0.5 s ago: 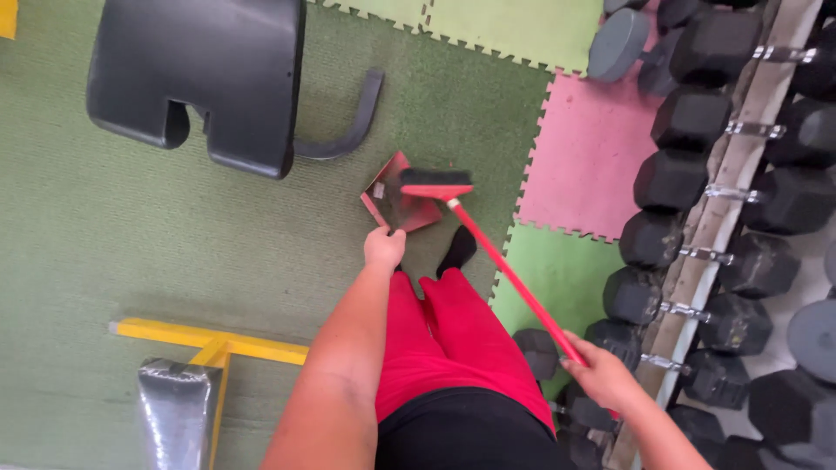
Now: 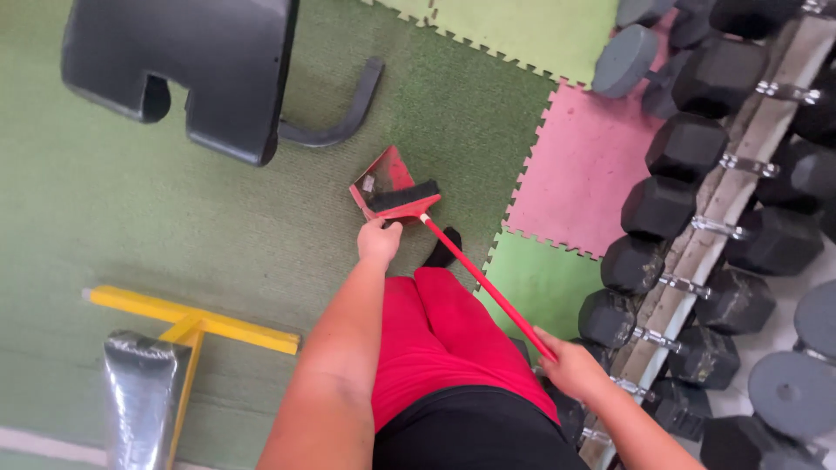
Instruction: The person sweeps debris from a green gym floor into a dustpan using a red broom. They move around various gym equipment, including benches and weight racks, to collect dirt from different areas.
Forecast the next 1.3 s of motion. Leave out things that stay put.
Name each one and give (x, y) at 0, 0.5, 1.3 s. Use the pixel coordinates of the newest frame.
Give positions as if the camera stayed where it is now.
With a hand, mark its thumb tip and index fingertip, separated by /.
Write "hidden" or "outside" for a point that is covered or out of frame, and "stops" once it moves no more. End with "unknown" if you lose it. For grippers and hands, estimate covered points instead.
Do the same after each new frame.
red broom with black bristles: (460, 256) (493, 235) (470, 264)
red dustpan: (385, 184) (388, 195) (370, 202)
left hand: (396, 225)/(389, 226) (389, 231)/(381, 227) (371, 244)/(369, 239)
right hand: (541, 361)/(536, 324) (564, 330)/(561, 294) (563, 364)/(555, 325)

